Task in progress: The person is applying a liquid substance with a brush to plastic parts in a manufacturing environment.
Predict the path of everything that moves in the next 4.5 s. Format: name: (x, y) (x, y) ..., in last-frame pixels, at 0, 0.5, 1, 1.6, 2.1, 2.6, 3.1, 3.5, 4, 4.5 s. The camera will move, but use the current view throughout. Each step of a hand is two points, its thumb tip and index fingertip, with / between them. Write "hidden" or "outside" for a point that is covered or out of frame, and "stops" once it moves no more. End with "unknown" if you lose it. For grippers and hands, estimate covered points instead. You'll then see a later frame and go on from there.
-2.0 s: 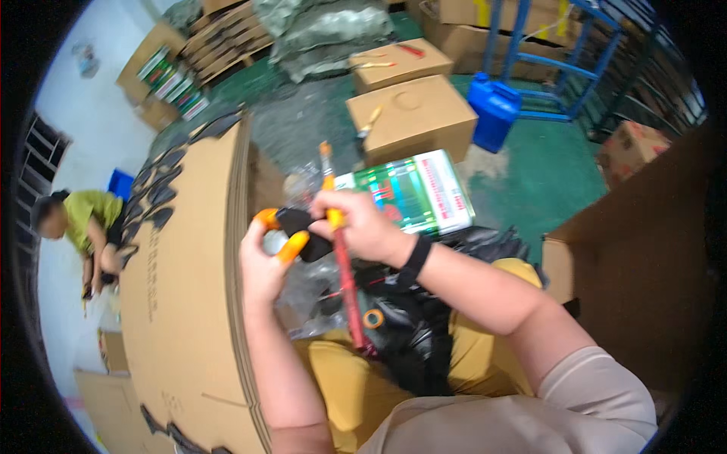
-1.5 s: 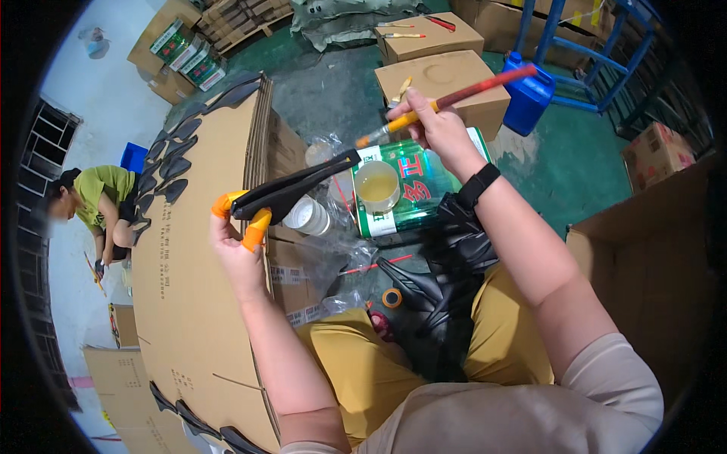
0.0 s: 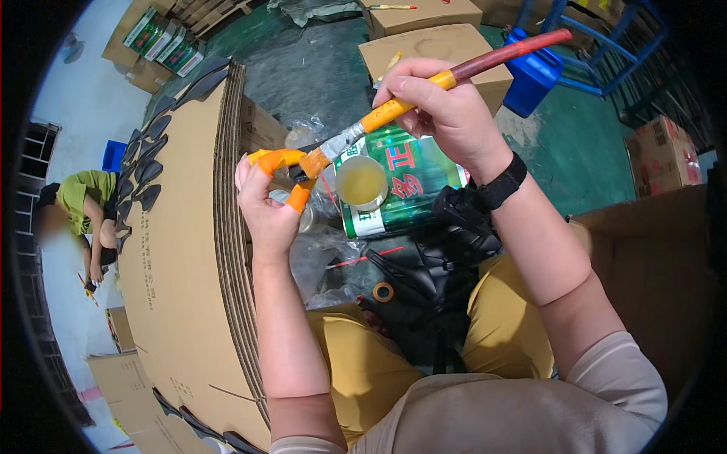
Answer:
paintbrush with red and yellow handle: (441, 82) (450, 87) (469, 85) (470, 84) (477, 77) (474, 83) (433, 130) (468, 112) (486, 103) (494, 99)
black forked plastic saddle part: (302, 173) (308, 167) (303, 175) (282, 181) (285, 182) (278, 186) (274, 186) (281, 183) (268, 189) (256, 199)
left hand: (306, 180)/(294, 160) (313, 183)/(299, 161) (279, 202)/(250, 177) (256, 211)/(226, 191) (249, 217)/(220, 197) (228, 225)/(204, 205) (222, 209)/(216, 187) (218, 209)/(215, 189) (204, 221)/(202, 199) (202, 239)/(187, 215)
right hand: (398, 81)/(387, 103) (409, 86)/(395, 105) (431, 85)/(426, 101) (419, 78)/(409, 103) (435, 72)/(428, 93) (435, 80)/(431, 97) (365, 138)/(364, 148) (406, 109)/(396, 128) (441, 100)/(434, 120) (459, 91)/(444, 111)

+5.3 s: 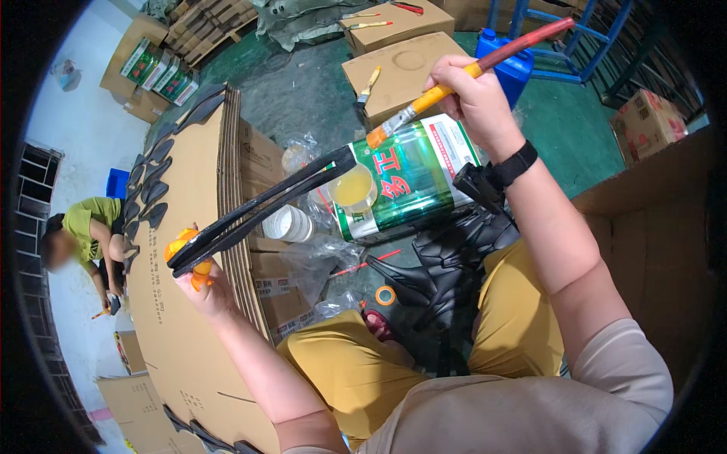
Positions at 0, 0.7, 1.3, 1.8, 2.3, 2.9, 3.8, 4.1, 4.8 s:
paintbrush with red and yellow handle: (469, 73) (394, 108) (398, 95) (405, 76) (426, 75) (448, 62) (446, 78) (493, 68) (438, 116)
black forked plastic saddle part: (257, 211) (247, 205) (270, 201) (304, 213) (311, 211) (318, 209) (319, 209) (268, 165) (397, 95)
left hand: (191, 265)/(184, 240) (201, 251)/(185, 239) (250, 241)/(245, 238) (279, 249)/(290, 245) unknown
right hand: (439, 71)/(433, 87) (365, 122)/(371, 131) (373, 110)/(375, 119) (373, 91)/(370, 107) (394, 88)/(393, 103) (410, 75)/(405, 91) (413, 87)/(414, 97) (462, 51)/(444, 55) (400, 124)/(422, 115)

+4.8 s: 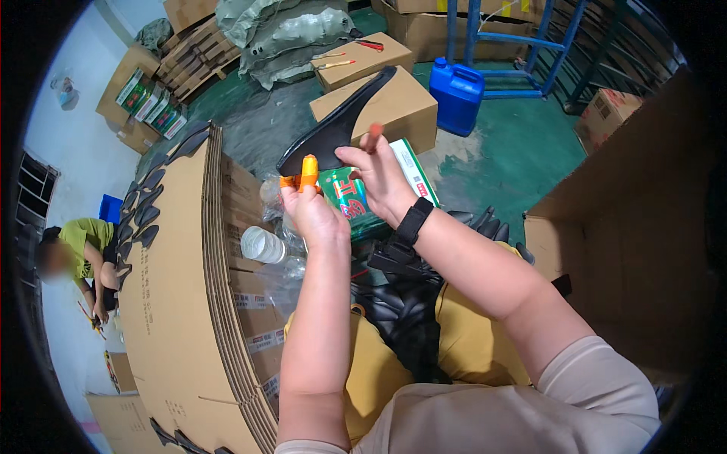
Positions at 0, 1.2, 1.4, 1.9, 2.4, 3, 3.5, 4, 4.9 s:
paintbrush with red and yellow handle: (370, 142) (396, 184) (396, 184) (414, 175) (444, 164) (439, 183) (445, 204) (448, 191) (435, 182)
black forked plastic saddle part: (336, 128) (371, 193) (375, 192) (379, 196) stops
left hand: (311, 176)/(294, 163) (342, 256)/(349, 234) (357, 246)/(358, 232) (366, 233)/(367, 228) (362, 240)/(367, 227) (362, 238)/(365, 228) (360, 235)/(366, 224) (358, 235)/(365, 222) (363, 230)/(366, 216)
right hand: (338, 152)/(358, 142) (394, 192)/(398, 176) (397, 191)/(400, 171) (410, 178)/(415, 166) (421, 165)/(417, 167) (416, 192)/(416, 193) (427, 216)/(428, 216) (429, 201)/(427, 202) (420, 188)/(419, 188)

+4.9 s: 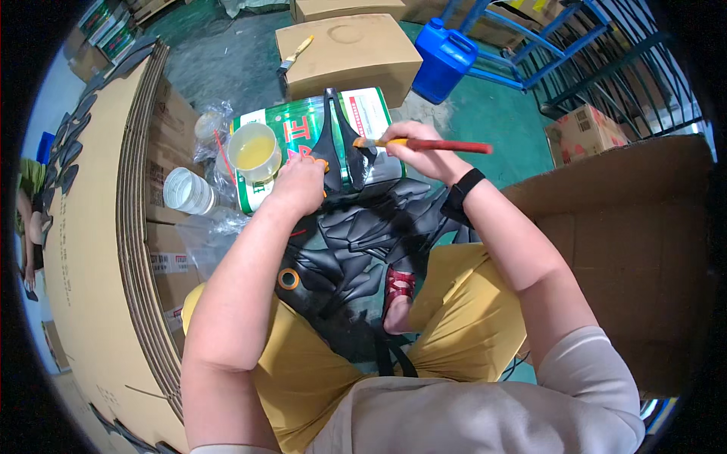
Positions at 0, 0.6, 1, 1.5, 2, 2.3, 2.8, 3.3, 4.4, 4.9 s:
paintbrush with red and yellow handle: (413, 143) (421, 144) (418, 141) (402, 134) (423, 122) (413, 92) (280, 124) (276, 113) (320, 111) (387, 98)
black forked plastic saddle part: (341, 144) (342, 145) (340, 144) (339, 143) (338, 145) (318, 158) stops
left hand: (311, 184)/(317, 168) (311, 184)/(317, 171) (309, 183)/(316, 168) (310, 178)/(314, 163) (307, 172)/(307, 158) (320, 245)/(327, 235) (316, 268)/(317, 259) (301, 269)/(310, 250) (305, 260)/(315, 239) (200, 186)/(209, 164)
right hand: (395, 145)/(391, 145) (400, 152)/(403, 153) (395, 151)/(398, 152) (380, 138)/(382, 141) (400, 134)/(400, 142) (370, 94)/(370, 106) (261, 148)/(267, 141) (256, 129)/(264, 126) (312, 102)/(306, 114) (372, 98)/(361, 102)

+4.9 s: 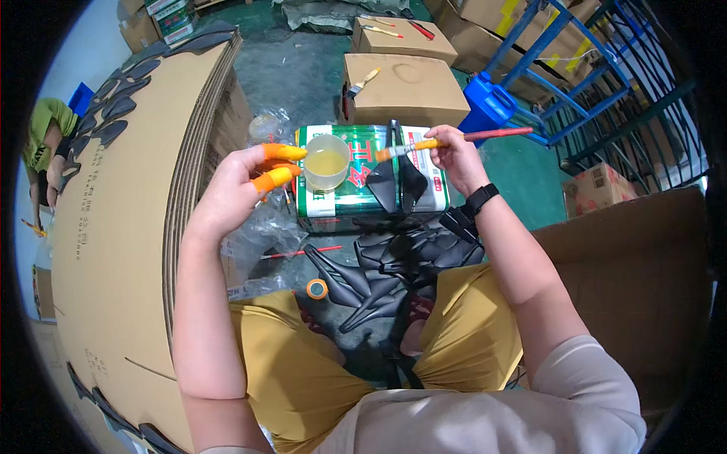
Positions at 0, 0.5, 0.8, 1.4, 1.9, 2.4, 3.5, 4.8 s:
paintbrush with red and yellow handle: (450, 140) (438, 185) (421, 187) (414, 188) (441, 202) (452, 190) (452, 175) (541, 132)
left hand: (290, 176)/(300, 159) (304, 169)/(314, 150) (309, 169)/(321, 148) (310, 172)/(320, 150) (309, 174)/(320, 151) (313, 171)/(322, 151) (312, 175)/(322, 154) (370, 89)/(369, 79)
right hand: (438, 137)/(428, 139) (418, 190)/(413, 188) (401, 188)/(398, 186) (397, 191)/(392, 187) (422, 207)/(414, 207) (428, 197)/(421, 196) (425, 176)/(417, 175) (541, 119)/(529, 113)

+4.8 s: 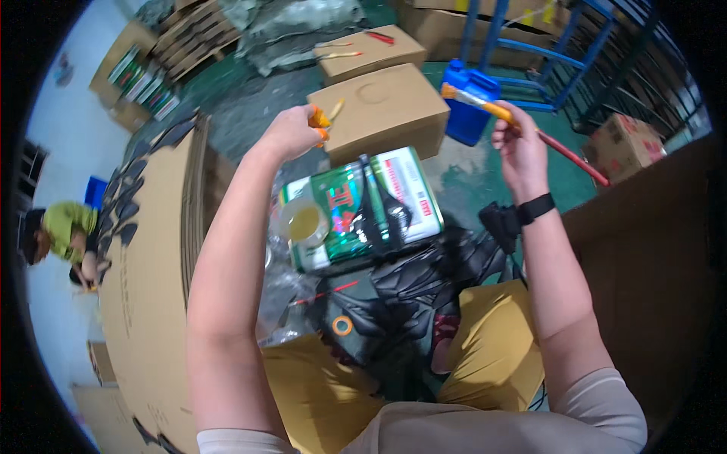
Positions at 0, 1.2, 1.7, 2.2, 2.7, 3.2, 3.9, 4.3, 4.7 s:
paintbrush with red and yellow handle: (520, 123) (537, 112) (469, 76) (453, 74) (446, 77) (435, 83) (428, 88) (426, 93) (432, 95)
black forked plastic saddle part: (377, 211) (347, 219) (101, 378) (165, 412) (182, 412) stops
left hand: (322, 139)/(322, 126) (263, 167)/(263, 149) unknown
right hand: (517, 107)/(500, 104) (527, 90)/(513, 84) (459, 66)/(442, 57) (447, 66)/(431, 60) (438, 71)/(424, 68) (427, 77)/(416, 74) (422, 83)/(410, 78) stops

